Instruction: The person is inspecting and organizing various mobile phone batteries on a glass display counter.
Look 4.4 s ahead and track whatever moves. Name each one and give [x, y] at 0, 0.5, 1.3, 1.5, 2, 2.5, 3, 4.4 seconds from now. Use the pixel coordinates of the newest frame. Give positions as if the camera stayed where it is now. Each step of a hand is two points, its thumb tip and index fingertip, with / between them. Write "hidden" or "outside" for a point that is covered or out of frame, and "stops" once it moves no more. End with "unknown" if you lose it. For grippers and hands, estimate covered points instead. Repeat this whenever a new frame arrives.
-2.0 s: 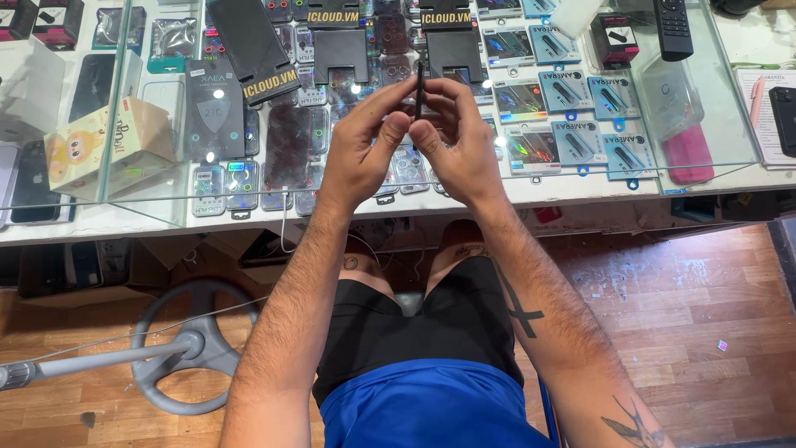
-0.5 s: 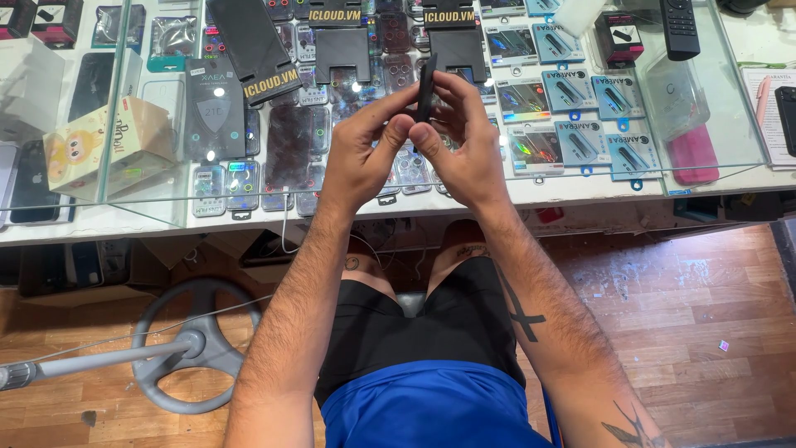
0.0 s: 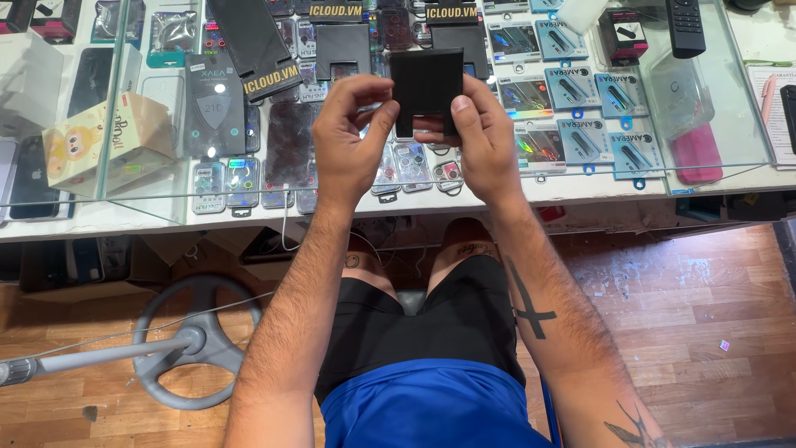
black notched plastic stand piece: [427, 87] [417, 90] [415, 99] [415, 96] [412, 92] [416, 109] [418, 93] [413, 100]
left hand: [395, 103]/[392, 85] [381, 97]/[382, 85] [392, 105]/[386, 81] [387, 107]/[391, 90] [376, 103]/[369, 65] [380, 101]/[382, 84] [380, 97]/[383, 83] [377, 106]/[388, 88]
right hand: [457, 99]/[440, 76] [443, 105]/[440, 89] [447, 103]/[448, 83] [456, 98]/[440, 91] [440, 106]/[450, 70] [448, 110]/[438, 104] [442, 111]/[461, 69] [453, 102]/[442, 95]

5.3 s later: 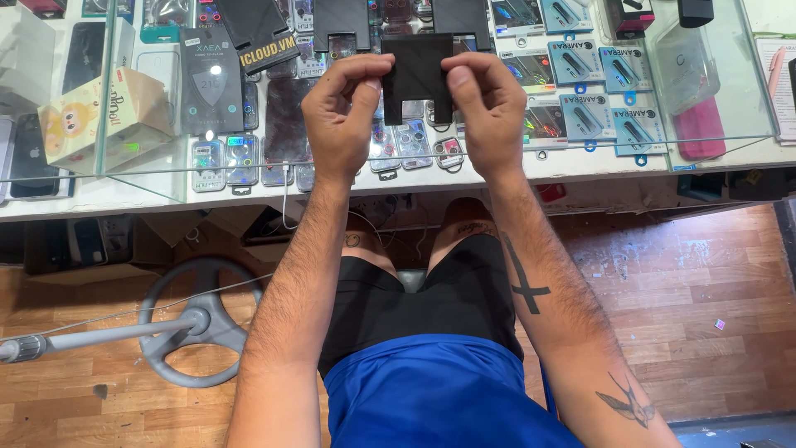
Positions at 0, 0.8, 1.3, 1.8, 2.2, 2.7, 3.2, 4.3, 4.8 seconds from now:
left hand: [375, 73]/[386, 66] [376, 79]/[389, 72] [382, 78]/[380, 47] [374, 76]/[385, 65] [381, 69]/[377, 42] [374, 70]/[387, 59] [386, 76]/[386, 54] stops

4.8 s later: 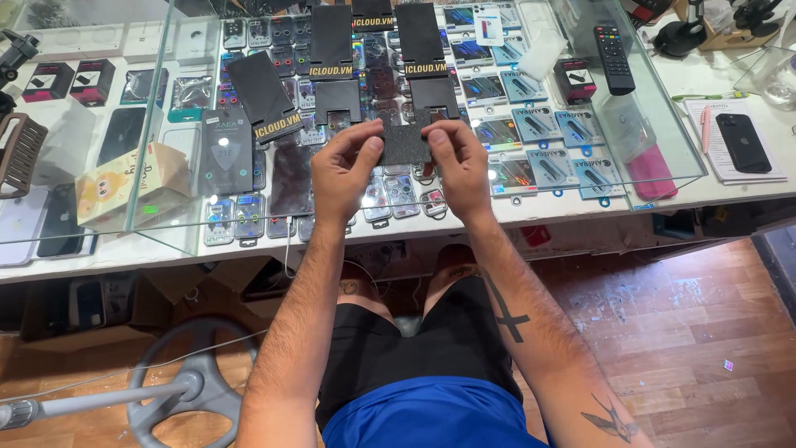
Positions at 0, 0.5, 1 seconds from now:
left hand: [376, 138]/[377, 123] [379, 143]/[379, 128] [368, 139]/[349, 107]
right hand: [437, 131]/[425, 127] [430, 135]/[425, 126] [421, 139]/[428, 109]

